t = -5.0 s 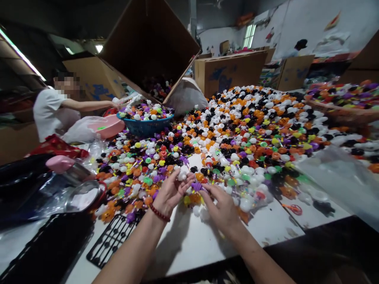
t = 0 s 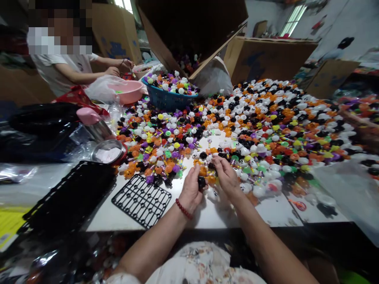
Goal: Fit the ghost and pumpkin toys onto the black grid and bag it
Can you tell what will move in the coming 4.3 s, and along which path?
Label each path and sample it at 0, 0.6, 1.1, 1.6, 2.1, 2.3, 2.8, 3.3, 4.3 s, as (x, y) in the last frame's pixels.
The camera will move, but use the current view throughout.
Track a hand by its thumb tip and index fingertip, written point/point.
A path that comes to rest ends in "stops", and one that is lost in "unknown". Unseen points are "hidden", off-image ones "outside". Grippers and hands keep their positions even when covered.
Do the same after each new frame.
orange pumpkin toy: (203, 170) (174, 194) (190, 198) (197, 205) (200, 208) (199, 207) (202, 207) hidden hidden
black plastic toy: (201, 182) (169, 209) (183, 212) (191, 219) (198, 224) (194, 220) (200, 220) (181, 205) (185, 199)
purple toy on a stick: hidden (179, 164) (202, 197) (208, 205) (206, 207) (207, 205) (209, 207) (235, 163) hidden
green toy on a stick: hidden hidden hidden hidden hidden (181, 176) (181, 176) (181, 176) (194, 189)
left hand: (202, 164)/(203, 169) (170, 187)/(175, 191) (188, 193)/(188, 196) (195, 199)/(194, 208) (200, 201)/(198, 212) (198, 197)/(199, 205) (201, 199)/(202, 207) (181, 188)/(184, 195) (180, 187)/(185, 193)
right hand: (216, 162)/(210, 161) (186, 169)/(182, 167) (211, 200)/(204, 193) (210, 208)/(206, 205) (207, 208)/(204, 209) (209, 207)/(205, 204) (208, 209)/(210, 206) (237, 169)/(236, 166) (197, 185)/(196, 184)

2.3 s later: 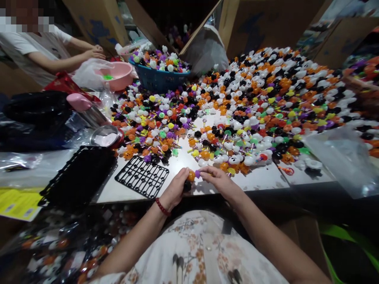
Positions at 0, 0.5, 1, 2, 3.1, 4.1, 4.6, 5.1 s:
black plastic toy: (187, 186) (192, 186) (174, 175) (178, 170) (220, 122) hidden hidden hidden
purple toy on a stick: (198, 174) (200, 175) (223, 135) hidden hidden hidden hidden hidden
green toy on a stick: (175, 152) (175, 152) (175, 152) (186, 161) hidden hidden hidden hidden
black plastic toy: hidden hidden hidden (176, 155) (182, 152) (192, 169) (182, 166) (179, 169)
left hand: (190, 167)/(192, 175) (193, 169)/(194, 177) (174, 162)/(178, 168) (173, 160)/(179, 166) (184, 158)/(184, 152) (198, 172)/(192, 169) (184, 164)/(185, 166) (175, 163)/(180, 163)
right hand: (200, 174)/(197, 174) (199, 176)/(202, 175) (225, 139)/(225, 138) (187, 156)/(188, 157) (243, 133)/(244, 128) (235, 157)/(234, 156) (223, 151)/(222, 148) (178, 145)/(175, 143)

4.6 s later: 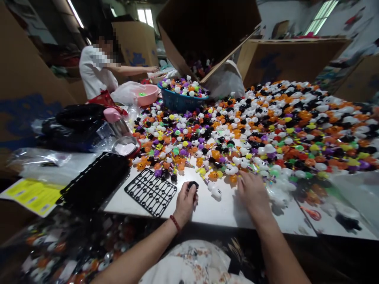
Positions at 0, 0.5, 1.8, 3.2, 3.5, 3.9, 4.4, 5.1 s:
orange toy on a stick: hidden hidden (201, 185) (188, 175) (198, 181) (201, 177) (212, 177) (206, 194)
left hand: (195, 185)/(196, 188) (186, 183)/(191, 183) unknown
right hand: (238, 178)/(236, 174) (191, 164)/(188, 162) (206, 185)/(202, 184) (191, 183)/(188, 172) (200, 184)/(198, 181) (202, 181)/(200, 174) (210, 183)/(209, 170) (210, 195)/(205, 189)

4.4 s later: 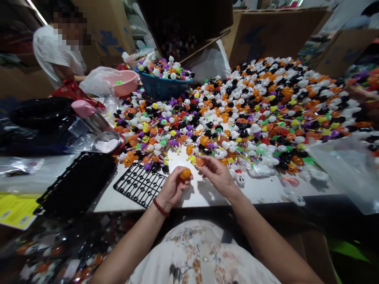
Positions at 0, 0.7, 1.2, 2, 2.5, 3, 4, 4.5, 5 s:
orange toy on a stick: (200, 163) (194, 180) (192, 183) hidden hidden hidden hidden hidden hidden
orange pumpkin toy: (186, 174) (186, 179) (188, 182) hidden hidden hidden hidden hidden hidden
black toy on a yellow stick: hidden hidden hidden hidden (176, 161) (198, 166) (200, 160) (200, 166) hidden
white ghost toy: hidden hidden hidden hidden hidden hidden (190, 160) (197, 165) (236, 123)
left hand: (185, 168)/(186, 172) (187, 168)/(186, 176) (188, 170)/(187, 182) (161, 171)/(164, 166) (163, 163)/(167, 158) (185, 134)/(186, 132) (189, 160)/(191, 161) (196, 164)/(198, 172) (195, 138)/(194, 135)
right hand: (198, 168)/(197, 157) (198, 180)/(193, 175) (194, 182)/(195, 183) (196, 154)/(194, 149) (176, 164)/(173, 161) (201, 161)/(198, 164) (204, 164)/(200, 159) (201, 167)/(199, 167) (234, 135)/(236, 128)

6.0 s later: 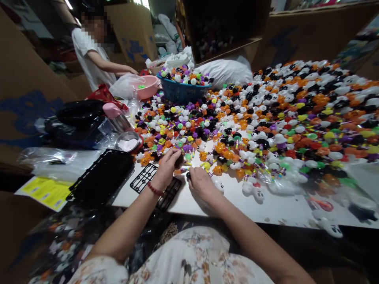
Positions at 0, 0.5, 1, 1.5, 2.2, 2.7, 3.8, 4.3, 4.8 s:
black plastic toy: (178, 162) (174, 185) (166, 185) (181, 183) (189, 185) (193, 191) hidden hidden hidden
orange toy on a stick: hidden hidden (179, 173) (190, 184) (197, 186) (197, 191) hidden hidden hidden
black plastic toy: hidden hidden hidden hidden hidden hidden (177, 187) (178, 184) (190, 192)
white toy on a stick: hidden hidden hidden hidden hidden hidden (179, 160) (188, 182) (192, 192)
left hand: (181, 153)/(182, 154) (177, 178)/(179, 176) (171, 184)/(169, 183) (188, 187)/(181, 182) (188, 185)/(189, 183) (196, 186)/(195, 191) (177, 180)/(177, 179) (174, 175)/(179, 180) (186, 180)/(189, 189)
right hand: (192, 178)/(189, 175) (180, 176)/(176, 173) (184, 173)/(182, 172) (196, 186)/(193, 184) (201, 187)/(198, 186) (198, 190)/(195, 190) (184, 163)/(182, 160) (195, 184)/(189, 180) (194, 191)/(190, 193)

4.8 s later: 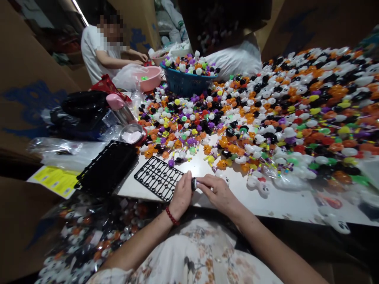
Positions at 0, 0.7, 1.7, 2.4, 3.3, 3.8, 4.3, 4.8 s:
black plastic toy: hidden hidden (197, 179) (204, 156) (205, 171) (207, 174) hidden hidden
black toy on a purple stick: hidden hidden hidden (215, 160) (209, 176) (213, 175) hidden hidden
left hand: (190, 172)/(193, 181) (178, 159)/(178, 159) (219, 131)/(216, 127) (205, 148)/(204, 152) (200, 162)/(205, 170) (204, 162)/(205, 175) (198, 161)/(199, 168) (199, 157)/(199, 163)
right hand: (198, 183)/(193, 185) (194, 159)/(190, 156) (203, 187)/(199, 169) (223, 166)/(218, 161) (212, 180)/(207, 179) (217, 178)/(211, 174) (242, 151)/(239, 143) (201, 156)/(201, 149)

